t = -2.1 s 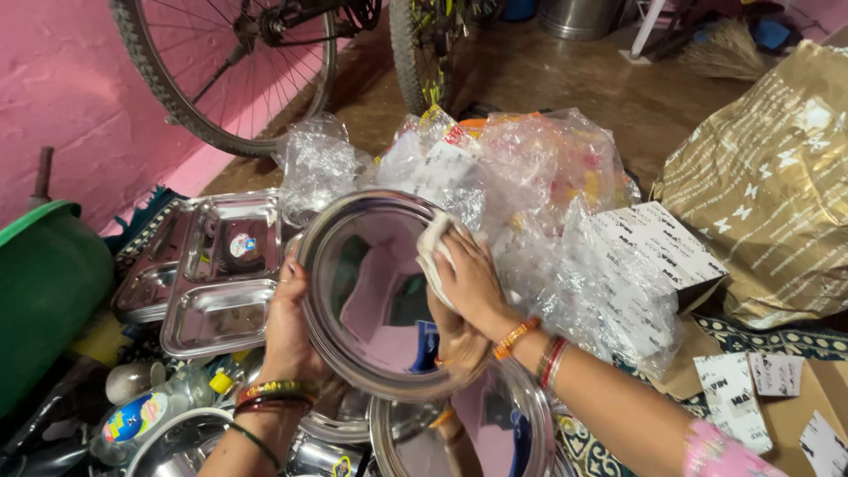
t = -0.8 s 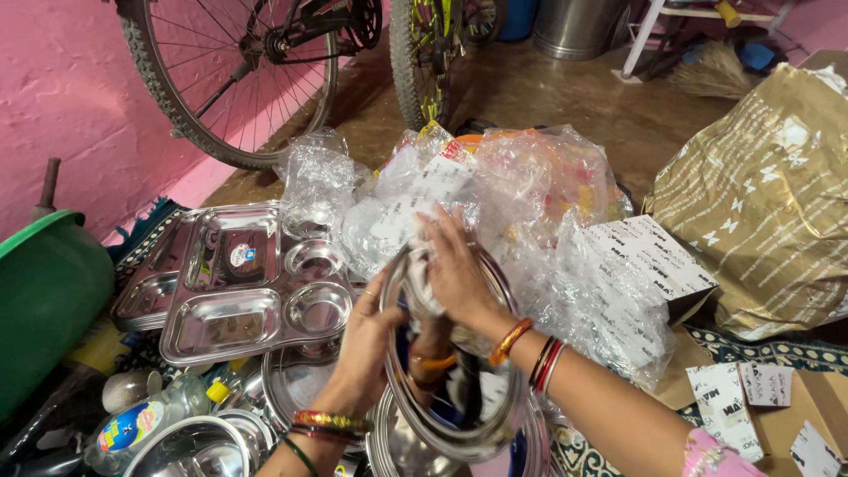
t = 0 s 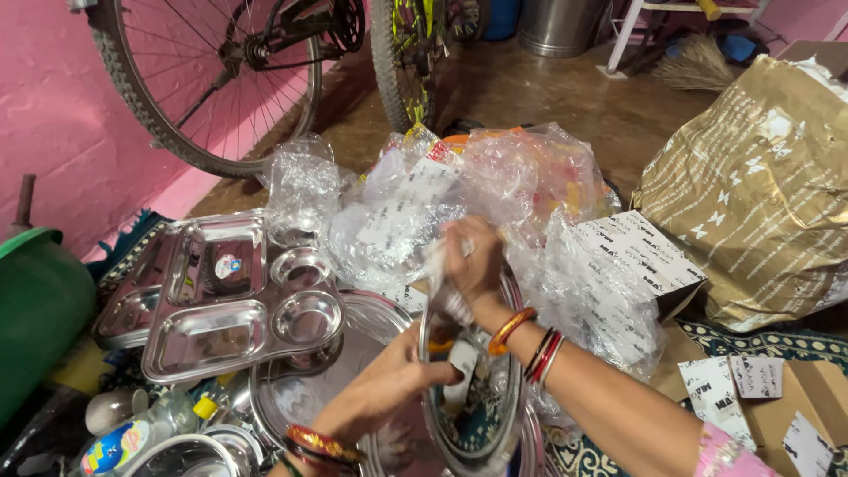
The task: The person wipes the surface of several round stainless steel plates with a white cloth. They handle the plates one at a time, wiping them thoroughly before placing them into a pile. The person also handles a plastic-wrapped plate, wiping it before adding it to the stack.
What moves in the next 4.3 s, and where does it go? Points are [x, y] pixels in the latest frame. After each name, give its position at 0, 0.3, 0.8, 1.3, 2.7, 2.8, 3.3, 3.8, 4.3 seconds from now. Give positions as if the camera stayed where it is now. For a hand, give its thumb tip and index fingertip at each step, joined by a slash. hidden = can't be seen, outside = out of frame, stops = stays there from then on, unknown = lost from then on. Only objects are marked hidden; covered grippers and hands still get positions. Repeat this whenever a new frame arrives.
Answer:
round steel plate: [472, 360] [473, 337] [463, 323] [414, 274] [409, 290] [420, 291] [410, 270] [426, 255] [415, 307]
white cloth: [444, 272] [434, 254] [405, 298] [460, 300] [471, 291] [477, 293] [410, 346] [513, 269] [472, 287]
left hand: [451, 377]/[458, 331] [433, 380]/[441, 323] [433, 368]/[439, 331] [375, 308]/[380, 270] [333, 289]/[363, 276] [337, 287]/[375, 278] [324, 271]/[356, 265] [309, 263]/[327, 295] [319, 276]/[343, 273]
right hand: [452, 227]/[448, 232] [444, 209]/[441, 210] [412, 256]/[416, 263] [469, 294]/[490, 267] [473, 286]/[487, 260] [477, 278]/[494, 255] [436, 393]/[386, 358] [553, 238]/[525, 233] [477, 267]/[474, 253]

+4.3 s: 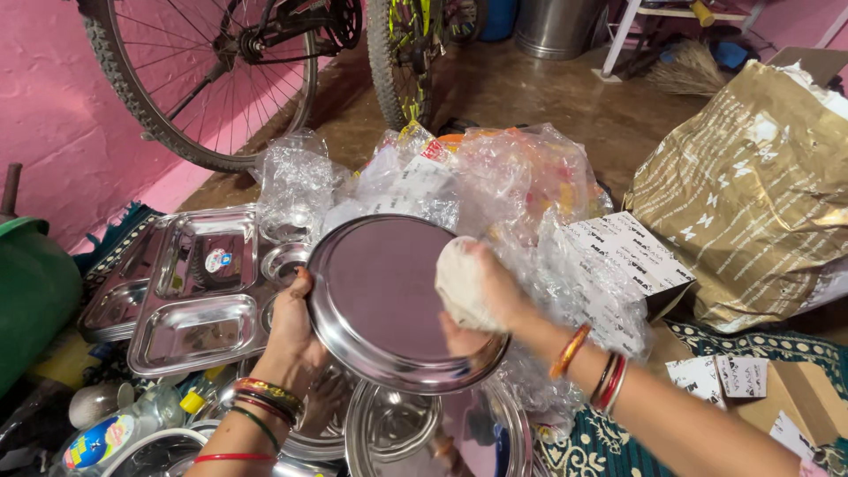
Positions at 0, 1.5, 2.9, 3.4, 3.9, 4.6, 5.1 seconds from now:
round steel plate: [404, 302] [407, 293] [468, 329] [478, 313] [458, 320] [453, 314] [442, 279]
white cloth: [461, 281] [442, 311] [441, 247] [400, 280] [491, 211] [486, 213] [410, 282]
left hand: [307, 271]/[331, 268] [312, 256]/[359, 255] [441, 379]/[467, 335] [433, 363]/[446, 357] [428, 394]/[444, 352] [409, 385]/[422, 335] [366, 282]/[414, 286]
right hand: [466, 261]/[464, 247] [449, 329]/[450, 289] [445, 254]/[429, 231] [416, 293]/[398, 262] [499, 201]/[494, 203] [492, 190]/[487, 185] [412, 314]/[409, 267]

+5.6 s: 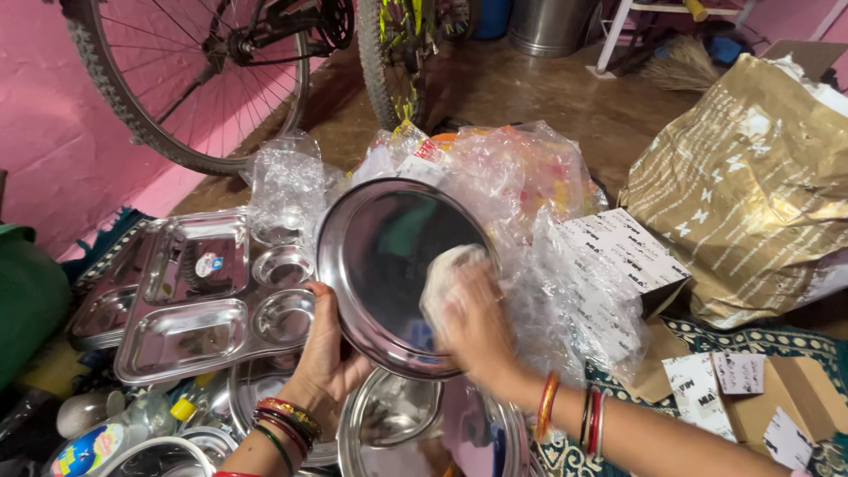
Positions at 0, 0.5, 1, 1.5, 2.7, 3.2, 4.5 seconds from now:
round steel plate: [408, 278] [468, 327] [467, 324] [452, 315] [435, 299] [430, 287] [416, 307]
white cloth: [448, 281] [423, 234] [467, 224] [471, 206] [389, 303] [509, 285] [448, 236]
left hand: [311, 279]/[368, 296] [434, 376]/[450, 331] [453, 389]/[457, 345] [429, 389]/[445, 352] [347, 299]/[401, 298] [327, 282]/[390, 302] [321, 292]/[355, 282]
right hand: [446, 303]/[452, 270] [422, 246]/[410, 212] [474, 212]/[458, 205] [482, 197]/[466, 191] [393, 333]/[389, 284] [526, 245]/[509, 257] [451, 260]/[452, 229]

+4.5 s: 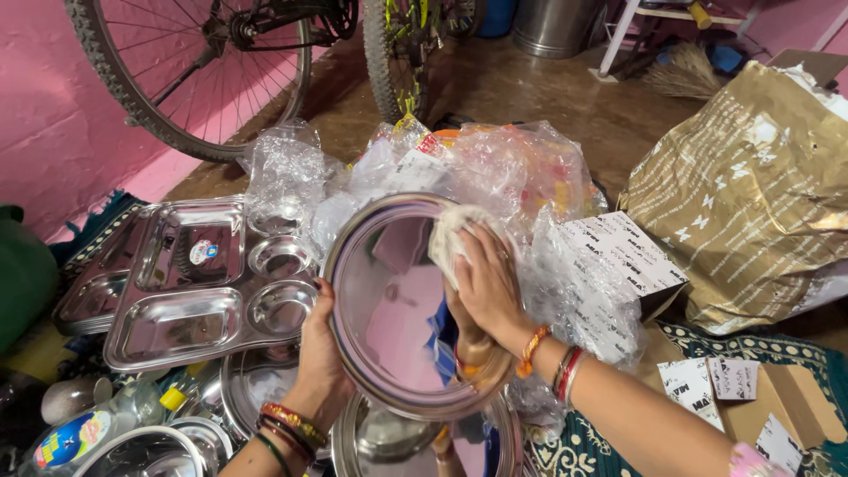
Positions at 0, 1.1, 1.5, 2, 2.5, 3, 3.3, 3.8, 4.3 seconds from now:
round steel plate: [419, 305] [439, 328] [425, 312] [462, 315] [477, 339] [412, 278] [454, 332] [455, 336] [517, 263]
white cloth: [453, 236] [384, 314] [467, 260] [488, 237] [440, 260] [408, 319] [431, 258] [525, 317] [581, 284]
left hand: [325, 286]/[359, 278] [342, 284]/[385, 286] [316, 276]/[360, 283] [407, 314]/[428, 299] [421, 374]/[438, 321] [352, 297]/[370, 290] [377, 318]/[407, 307] [338, 295]/[393, 307] [428, 277]/[424, 238]
right hand: [455, 259]/[456, 228] [382, 368]/[368, 330] [473, 277]/[475, 240] [511, 195]/[497, 209] [448, 237]/[442, 232] [404, 357]/[416, 311] [436, 256]/[440, 228] [514, 295]/[506, 289] [587, 261]/[592, 260]

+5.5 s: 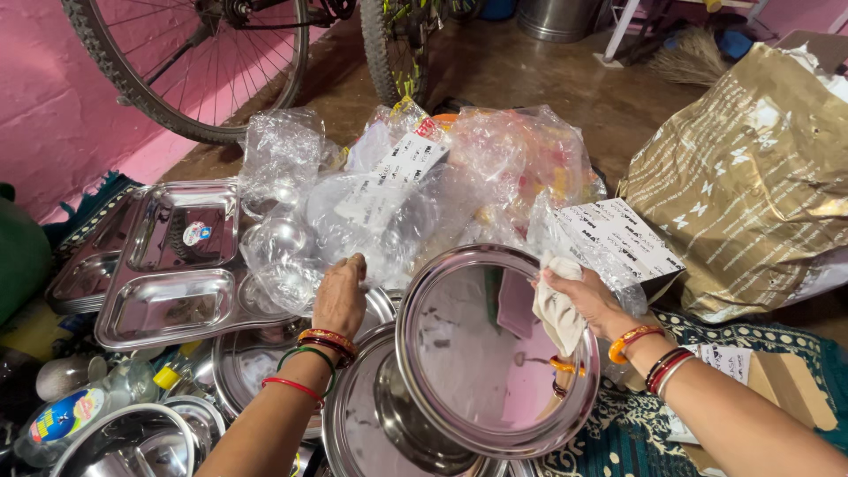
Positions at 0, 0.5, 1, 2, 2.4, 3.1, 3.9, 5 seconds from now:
round steel plate: [497, 351] [495, 325] [500, 294] [505, 260] [510, 243] [518, 267] [451, 309] [388, 286]
white cloth: [559, 305] [559, 294] [568, 281] [569, 269] [573, 263] [591, 273] [529, 281] [473, 291]
clear plastic bag: [331, 245] [362, 236] [323, 225] [328, 238] [321, 225] [308, 235] [286, 248] [303, 268]
left hand: [353, 276]/[360, 271] [357, 223]/[370, 226] [274, 271]/[270, 267] [383, 227]/[389, 193] [331, 182]/[334, 179] [377, 263]/[369, 246] [390, 247]/[386, 239] [426, 290]/[436, 276]
right hand: [545, 273]/[539, 271] [553, 259]/[545, 260] [566, 249]/[559, 253] [574, 240]/[575, 240] [582, 236]/[584, 238] [596, 241]/[595, 242] [518, 252]/[519, 246] [478, 262]/[481, 258]

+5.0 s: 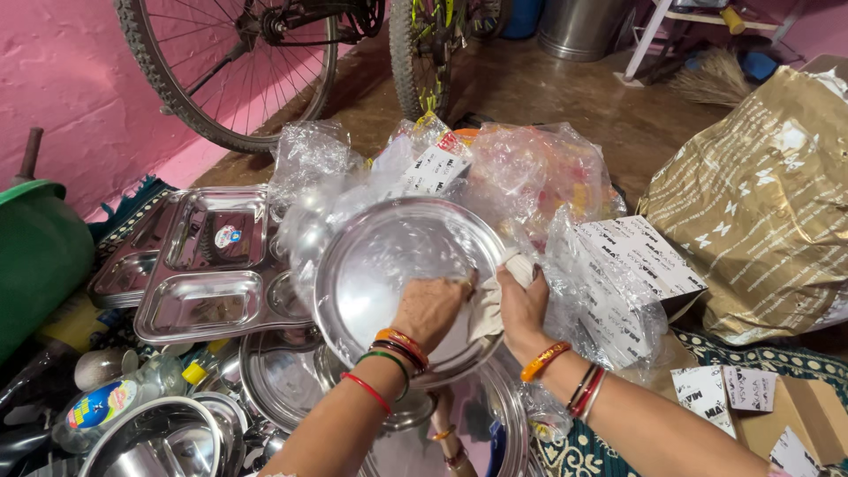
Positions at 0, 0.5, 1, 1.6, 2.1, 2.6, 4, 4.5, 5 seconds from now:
round steel plate: [413, 291] [426, 251] [413, 236] [437, 242] [558, 210] [615, 233] [611, 247] stops
white cloth: [496, 299] [499, 279] [529, 259] [515, 309] [615, 322] [651, 311] [398, 344] [455, 255] [404, 277]
clear plastic bag: [378, 258] [402, 244] [401, 235] [435, 243] [557, 216] [619, 233] [616, 250] stops
round steel plate: [437, 427] [437, 427] [437, 427] [437, 427] [437, 427] [437, 427] [421, 296] [423, 293] [447, 313]
left hand: [452, 296]/[461, 283] [366, 260]/[336, 262] [361, 275]/[362, 273] [384, 268]/[354, 279] [507, 260]/[471, 234] [554, 264]/[541, 240] [325, 281]/[339, 288] [334, 253]/[350, 274] [365, 273]/[371, 278]
right hand: [501, 272]/[504, 268] [514, 250]/[521, 243] [551, 221]/[532, 220] [496, 279]/[497, 287] [595, 288]/[599, 280] [660, 282]/[654, 282] [409, 381]/[386, 352] [468, 260]/[463, 237] [411, 295]/[404, 258]

